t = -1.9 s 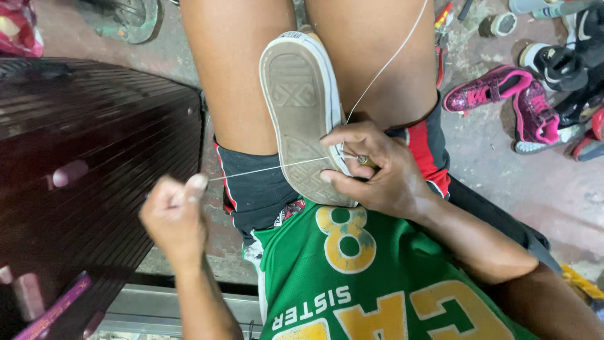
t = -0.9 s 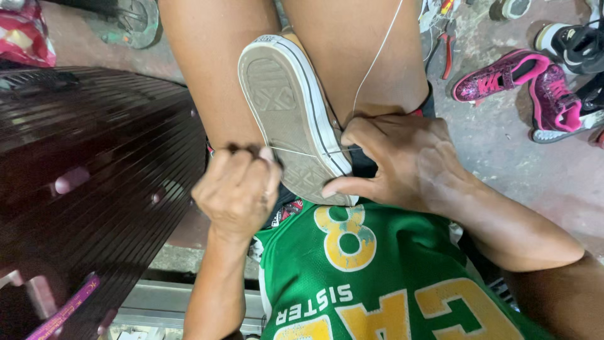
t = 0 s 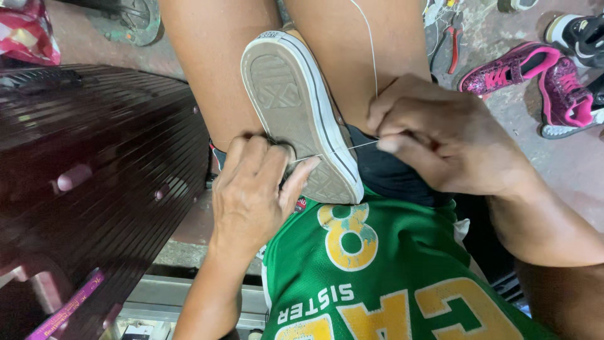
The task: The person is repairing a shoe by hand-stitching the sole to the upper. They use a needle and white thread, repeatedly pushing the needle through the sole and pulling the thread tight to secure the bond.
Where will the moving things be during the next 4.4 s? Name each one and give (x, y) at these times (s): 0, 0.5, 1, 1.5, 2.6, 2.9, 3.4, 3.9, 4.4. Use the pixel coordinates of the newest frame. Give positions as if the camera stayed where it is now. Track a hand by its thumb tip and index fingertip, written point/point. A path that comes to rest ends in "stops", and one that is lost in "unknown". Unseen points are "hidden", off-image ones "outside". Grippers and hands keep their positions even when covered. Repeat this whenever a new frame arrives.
tan canvas sneaker with white-edged brown sole: (300, 118) (297, 110) (302, 113) (306, 116) (296, 118) (299, 117) (292, 124) (286, 131) (280, 131)
stitching awl with brass-colored handle: hidden (373, 129) hidden hidden hidden (379, 145) (365, 136) (357, 139) (335, 140)
white thread: (326, 154) (309, 156) (302, 155) (305, 154) (298, 148) stops
left hand: (314, 164)/(287, 162) (315, 157)/(263, 172) (219, 129)/(188, 129) (334, 166)/(290, 116) (323, 161)/(279, 120) (326, 166)/(264, 113) (327, 166)/(244, 96) (318, 180)/(242, 101) (308, 176)/(235, 99)
right hand: (379, 140)/(390, 137) (353, 137)/(365, 149) (537, 60)/(487, 88) (375, 158)/(352, 140) (354, 156)/(347, 145) (355, 144)/(345, 136) (343, 144)/(334, 139) (331, 155)/(334, 149) (304, 156)/(326, 149)

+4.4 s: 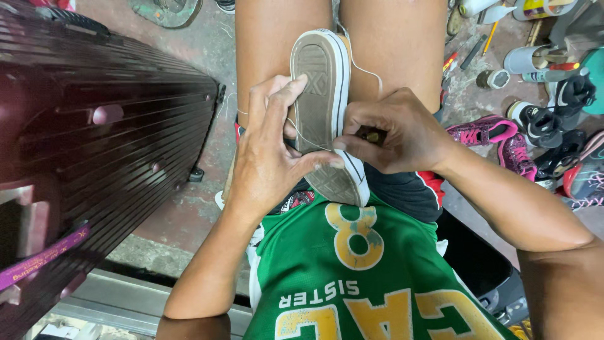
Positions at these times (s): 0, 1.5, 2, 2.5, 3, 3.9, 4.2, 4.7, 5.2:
tan canvas sneaker with white-edged brown sole: (324, 117) (334, 119) (334, 117) (339, 108) (339, 107) (341, 109) (341, 107) (342, 107) (341, 112)
stitching awl with brass-colored handle: (371, 135) (371, 143) (368, 142) (400, 142) (433, 142) (444, 187) (393, 163) (407, 157) (423, 150)
white thread: (311, 144) (342, 151) (341, 153) (350, 149) (379, 142) (384, 167) (363, 161) (402, 89) (353, 143)
left hand: (340, 162)/(301, 76) (320, 149)/(323, 134) (330, 151)/(325, 133) (370, 154)/(344, 127) (381, 161)/(357, 117) (339, 149)/(351, 99) (380, 174)/(393, 91) (383, 172)/(361, 74) (313, 156)/(305, 129)
right hand: (339, 145)/(360, 142) (383, 147)/(370, 139) (375, 156)/(372, 139) (369, 140)/(400, 139) (417, 140)/(451, 139) (413, 192)/(411, 183) (382, 166)/(384, 147) (502, 105)/(507, 74) (404, 169)/(403, 111)

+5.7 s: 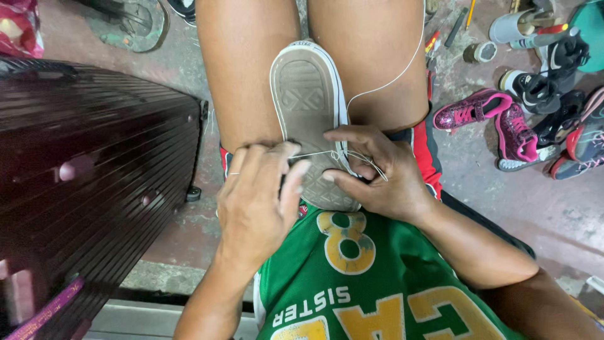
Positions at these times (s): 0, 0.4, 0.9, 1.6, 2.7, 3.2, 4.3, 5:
stitching awl with brass-colored handle: (366, 161) (364, 159) (393, 164) hidden hidden hidden hidden (396, 148)
white thread: (328, 153) (279, 172) (304, 159) (310, 154) (330, 159) (304, 154) stops
left hand: (306, 167)/(294, 154) (215, 185)/(188, 216) (284, 171)/(251, 140) (274, 143)/(261, 174) (323, 159)/(268, 169) (202, 131)/(171, 126) (337, 162)/(313, 123) (333, 162)/(275, 105)
right hand: (329, 176)/(334, 134) (326, 175)/(328, 140) (369, 196)/(377, 105) (344, 186)/(374, 141) (388, 125)/(399, 152) (495, 95)/(478, 103) (376, 168)/(360, 142) (378, 145)/(364, 138)

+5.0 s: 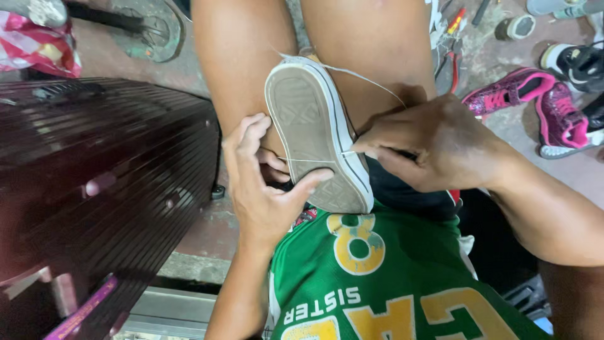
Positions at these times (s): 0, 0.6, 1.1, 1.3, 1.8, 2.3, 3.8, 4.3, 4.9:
tan canvas sneaker with white-edged brown sole: (313, 135) (312, 134) (302, 141) (297, 143) (321, 133) (329, 132) (311, 136) (311, 139) (319, 136)
stitching awl with brass-colored handle: (394, 153) (384, 148) (372, 140) (363, 141) (387, 139) (390, 139) (377, 136) (423, 134) (407, 156)
white thread: (311, 161) (311, 161) (311, 161) (311, 161) (326, 164) (327, 166) (334, 150) (358, 141) (334, 156)
left hand: (331, 170)/(264, 120) (333, 166)/(260, 103) (323, 177)/(255, 107) (318, 175)/(253, 108) (300, 188)/(277, 176) (294, 200)/(278, 192) (328, 161)/(311, 142) (344, 169)/(298, 142) (316, 159)/(312, 148)
right hand: (377, 150)/(362, 145) (366, 148)/(357, 144) (339, 153)/(349, 147) (332, 151)/(360, 145) (369, 143)/(364, 140) (375, 141)/(367, 139) (350, 155)/(391, 134) (416, 137)/(451, 135) (366, 179)/(360, 118)

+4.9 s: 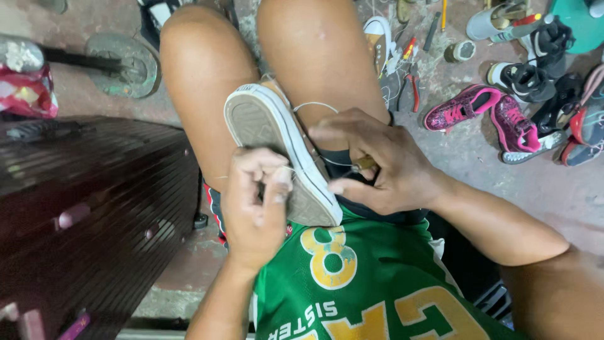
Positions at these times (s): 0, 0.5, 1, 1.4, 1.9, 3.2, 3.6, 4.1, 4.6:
tan canvas sneaker with white-edged brown sole: (283, 153) (273, 154) (267, 155) (264, 156) (271, 153) (277, 151) (277, 151) (277, 151) (281, 147)
stitching awl with brass-colored handle: (362, 165) (409, 186) (369, 185) (340, 184) hidden hidden (328, 165) (350, 147) (379, 122)
white thread: (302, 172) (342, 182) (346, 110) (310, 183) (286, 178) (282, 180) (297, 175) (319, 166) (317, 165)
left hand: (282, 175)/(277, 165) (297, 195)/(275, 140) (331, 204)/(269, 138) (325, 204)/(267, 140) (245, 212)/(245, 218) (280, 191)/(251, 193) (259, 169)/(245, 198) (254, 190)/(254, 184) (291, 174)/(247, 186)
right hand: (330, 190)/(318, 135) (376, 195)/(372, 191) (406, 82)/(415, 73) (345, 176)/(329, 149) (301, 210)/(301, 155) (348, 161)/(329, 106) (329, 165)/(326, 157) (376, 131)/(374, 151) (371, 134)/(376, 154)

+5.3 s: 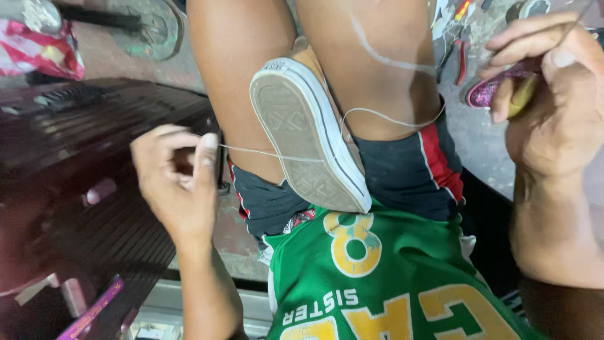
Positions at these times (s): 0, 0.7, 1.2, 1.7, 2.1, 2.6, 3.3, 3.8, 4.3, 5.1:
tan canvas sneaker with white-edged brown sole: (308, 134) (310, 136) (306, 137) (305, 134) (304, 140) (304, 144) (298, 144) (313, 132) (302, 141) (307, 131)
stitching awl with brass-colored handle: (528, 87) (379, 164) (380, 153) (380, 143) (381, 134) (369, 134) (346, 145) (375, 135) (346, 151) hidden
white thread: (297, 159) (302, 154) (302, 154) (302, 154) (302, 154) (302, 154) (302, 154) (293, 167) (307, 164) (322, 150)
left hand: (215, 136)/(200, 143) (332, 170)/(300, 141) (328, 166)/(294, 135) (326, 163)/(291, 132) (322, 172)/(246, 117) (320, 170)/(242, 118) (314, 167)/(236, 118) (248, 193)/(244, 196) (279, 173)/(289, 160) (302, 159)/(290, 147)
right hand: (552, 55)/(491, 67) (374, 166)/(352, 149) (369, 168)/(348, 147) (353, 152)/(339, 142) (351, 146)/(356, 141) (335, 149)/(348, 141) (317, 156)/(339, 146) (354, 144)/(349, 142) (346, 156)/(337, 150) (339, 142)/(375, 131)

